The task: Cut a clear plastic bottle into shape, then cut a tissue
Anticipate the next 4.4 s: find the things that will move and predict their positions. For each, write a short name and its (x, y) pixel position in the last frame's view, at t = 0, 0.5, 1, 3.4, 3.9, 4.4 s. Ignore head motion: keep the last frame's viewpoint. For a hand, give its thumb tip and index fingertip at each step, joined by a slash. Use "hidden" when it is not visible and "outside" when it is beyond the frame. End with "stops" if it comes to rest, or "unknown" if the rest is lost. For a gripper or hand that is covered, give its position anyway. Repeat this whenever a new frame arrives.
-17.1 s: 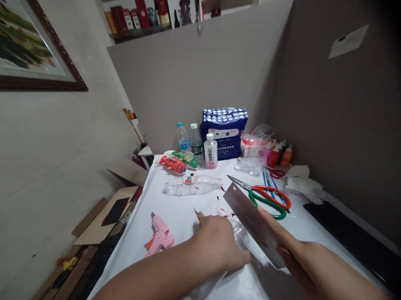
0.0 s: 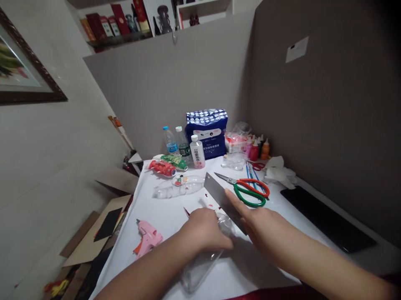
steel cleaver: (227, 204) (228, 207) (249, 231) (232, 213) (224, 204) hidden
right hand: (254, 230)/(228, 193) (260, 234)/(228, 194) (304, 289)/(248, 218) (260, 238)/(230, 197) (252, 224)/(224, 189) unknown

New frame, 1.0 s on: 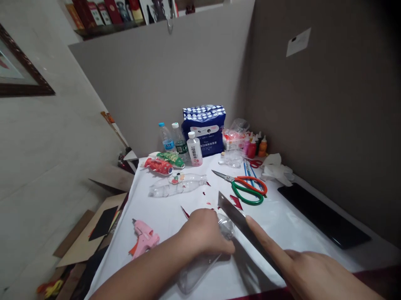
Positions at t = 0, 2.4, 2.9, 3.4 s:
steel cleaver: (248, 231) (231, 212) (223, 204) hidden
right hand: (303, 288)/(247, 218) (259, 237)/(228, 196) (251, 223)/(223, 188) unknown

